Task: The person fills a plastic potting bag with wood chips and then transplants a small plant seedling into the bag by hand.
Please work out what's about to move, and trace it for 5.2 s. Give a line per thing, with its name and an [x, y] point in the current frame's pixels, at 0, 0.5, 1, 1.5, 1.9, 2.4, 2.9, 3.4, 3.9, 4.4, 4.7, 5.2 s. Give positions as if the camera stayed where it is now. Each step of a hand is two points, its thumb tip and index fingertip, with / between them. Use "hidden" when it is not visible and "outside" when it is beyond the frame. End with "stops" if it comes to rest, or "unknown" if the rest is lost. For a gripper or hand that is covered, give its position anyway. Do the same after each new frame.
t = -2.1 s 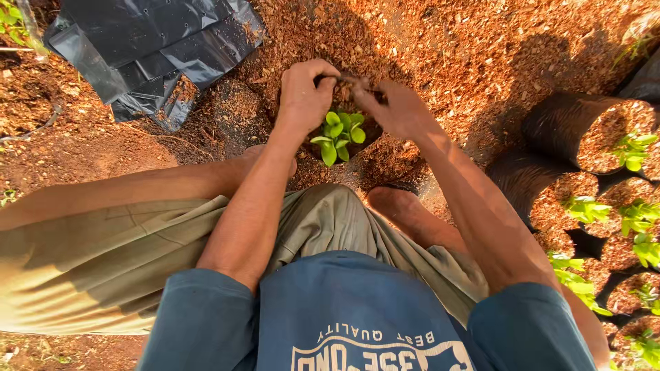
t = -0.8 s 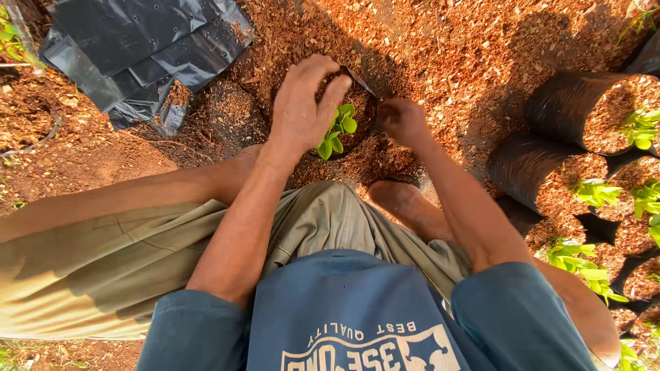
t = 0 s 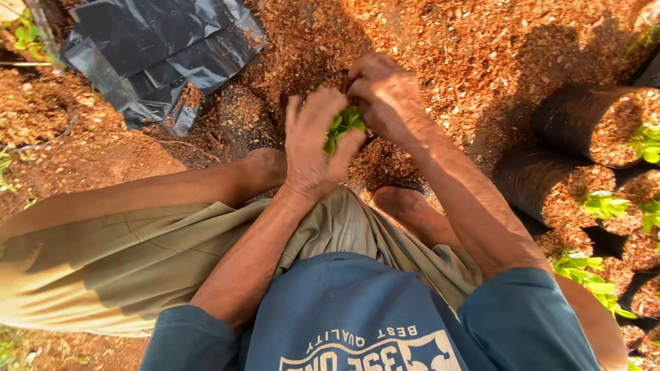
black plastic potting bag: [330, 118] [337, 123] [340, 114] [342, 129] [343, 127] [346, 121] [347, 131] [350, 128] [356, 122] [345, 111] stops
small green seedling: [343, 126] [338, 130] [342, 113] [355, 137] [355, 124] [366, 135] [363, 137] [363, 137] [363, 137] [375, 131] [371, 145] [373, 147]
left hand: [354, 137]/[341, 114] [326, 90]/[324, 72] [327, 92]/[326, 72] [343, 97]/[343, 82] [339, 95]/[346, 81] [342, 101]/[332, 74] [337, 99]/[342, 85] [336, 94]/[340, 83] [345, 88]/[340, 70] [400, 126]/[389, 103] [395, 147]/[390, 117] [379, 151]/[383, 124]
right hand: [352, 92]/[348, 81] [368, 132]/[369, 90] [353, 110]/[350, 90] [374, 142]/[364, 117] [364, 130]/[352, 101] [376, 109]/[373, 104] [356, 98]/[369, 90] [385, 126]/[351, 102] [401, 123]/[378, 101] [471, 65]/[500, 45] outside [430, 65]/[427, 29]

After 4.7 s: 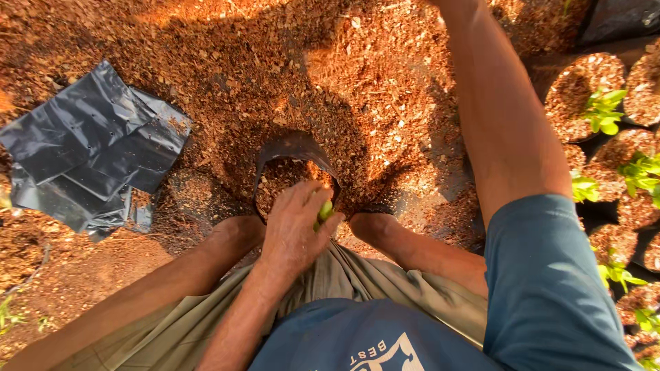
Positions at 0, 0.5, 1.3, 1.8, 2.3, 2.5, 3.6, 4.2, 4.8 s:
black plastic potting bag: [296, 177] [296, 177] [296, 177] [296, 177] [308, 171] [306, 173] [297, 168] [299, 156] [301, 160]
small green seedling: [325, 209] [327, 210] [333, 220] [321, 217] [320, 186] [322, 195] [314, 185] [299, 178] [299, 185]
left hand: [339, 219]/[327, 192] [327, 224]/[323, 199] [317, 234]/[320, 215] [324, 228]/[316, 215] [289, 145]/[296, 143] [284, 157]/[272, 145] [255, 160]/[259, 149] [275, 138]/[278, 124] [278, 150]/[272, 126]
right hand: [385, 39]/outside [369, 106]/[356, 73] [306, 185]/[290, 158] [317, 175]/[278, 165] [334, 180]/[319, 152] [328, 175]/[314, 158] [311, 167]/[315, 129] [323, 157]/[307, 136] [345, 122]/[306, 80]

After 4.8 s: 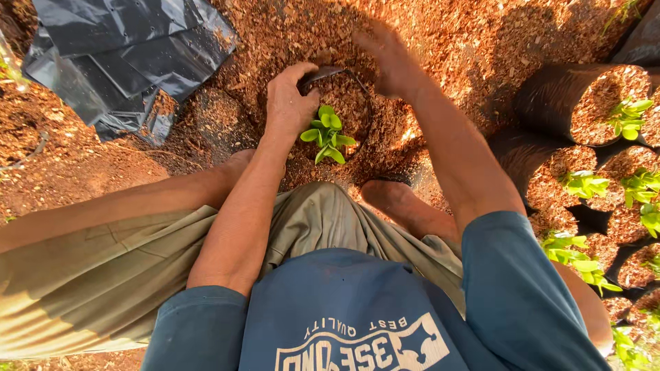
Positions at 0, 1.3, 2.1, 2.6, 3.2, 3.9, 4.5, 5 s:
black plastic potting bag: [332, 111] [319, 111] [331, 109] [325, 115] [328, 103] [328, 103] [328, 103] [325, 94]
small green seedling: [327, 134] [310, 125] [328, 134] [321, 134] [334, 105] [346, 112] [351, 129] [334, 112]
left hand: [314, 94]/[314, 68] [353, 155]/[347, 132] [304, 99]/[298, 77] [315, 77]/[314, 64] [293, 59]/[289, 49] [366, 124]/[344, 81] [368, 148]/[346, 109] [294, 89]/[283, 77]
right hand: [381, 84]/[354, 33] [346, 118]/[340, 73] [349, 112]/[366, 62] [347, 103]/[339, 99] [419, 86]/[429, 76] [371, 131]/[372, 118] [345, 81]/[340, 42] [344, 76]/[341, 31]

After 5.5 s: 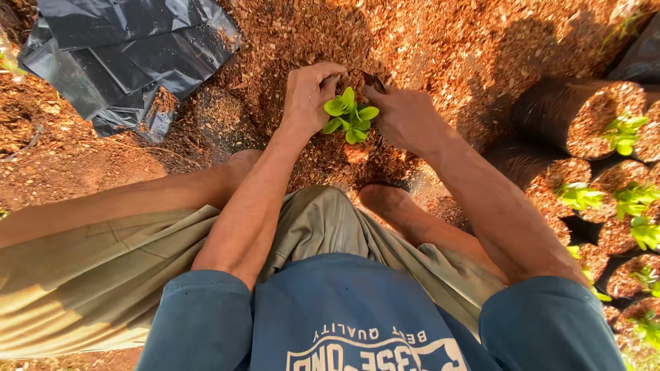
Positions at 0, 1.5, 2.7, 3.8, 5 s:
black plastic potting bag: [348, 108] [336, 105] [332, 116] [346, 108] [334, 114]
small green seedling: [350, 115] [369, 113] [343, 145] [348, 139] [364, 151]
left hand: [343, 78]/[344, 67] [382, 117]/[368, 85] [309, 97]/[309, 77] [319, 83]/[326, 69] [365, 155]/[362, 135]
right hand: [375, 113]/[366, 87] [391, 111]/[394, 97] [366, 121]/[370, 79] [394, 80]/[356, 50] [359, 103]/[348, 88]

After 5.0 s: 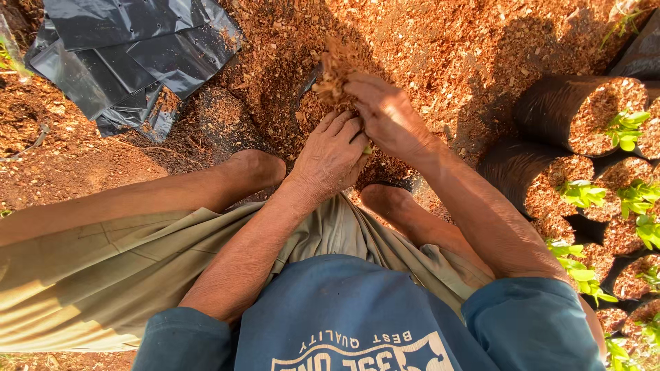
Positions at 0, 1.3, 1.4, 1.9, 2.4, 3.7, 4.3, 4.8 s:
black plastic potting bag: [335, 111] [351, 106] [351, 106] [349, 93] [347, 88] [341, 97] stops
small green seedling: [366, 149] [358, 129] [357, 128] [351, 111] [355, 91] [354, 101] [354, 101] [371, 100]
left hand: [367, 154]/[364, 134] [334, 100]/[306, 74] [334, 99]/[307, 84] [322, 97]/[302, 84] [315, 97]/[307, 79] [309, 84]/[301, 43] [315, 86]/[304, 57] [371, 102]/[371, 85]
right hand: [361, 99]/[350, 84] [349, 93]/[372, 64] [353, 92]/[369, 63] [366, 75]/[366, 56] [385, 80]/[377, 62] [420, 70]/[409, 71] [376, 165]/[381, 136] [396, 131]/[389, 124]

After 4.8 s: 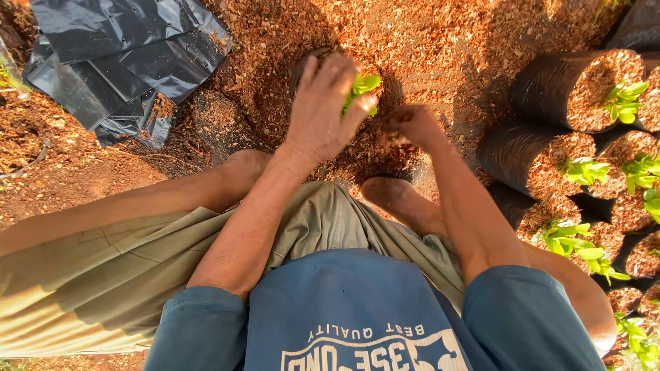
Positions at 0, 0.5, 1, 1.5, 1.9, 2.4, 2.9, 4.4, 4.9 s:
black plastic potting bag: [335, 93] [335, 93] [335, 93] [335, 94] [343, 105] [342, 107] [341, 95] [338, 106] [351, 91]
small green seedling: [362, 93] [368, 125] [364, 121] [357, 111] [350, 126] [350, 130] [348, 114] [354, 103] [367, 95]
left hand: [360, 94]/[360, 78] [372, 141]/[367, 107] [371, 142]/[362, 105] [315, 91]/[293, 75] [323, 77]/[320, 63] [324, 92]/[315, 57] [323, 89]/[303, 58] [317, 112]/[294, 89] [327, 108]/[305, 83]
right hand: [391, 124]/[385, 118] [364, 87]/[363, 51] [341, 71]/[330, 66] [354, 78]/[367, 49] [367, 100]/[368, 79] [343, 86]/[341, 47] [379, 90]/[376, 68] [359, 80]/[358, 82] [386, 63]/[376, 72]

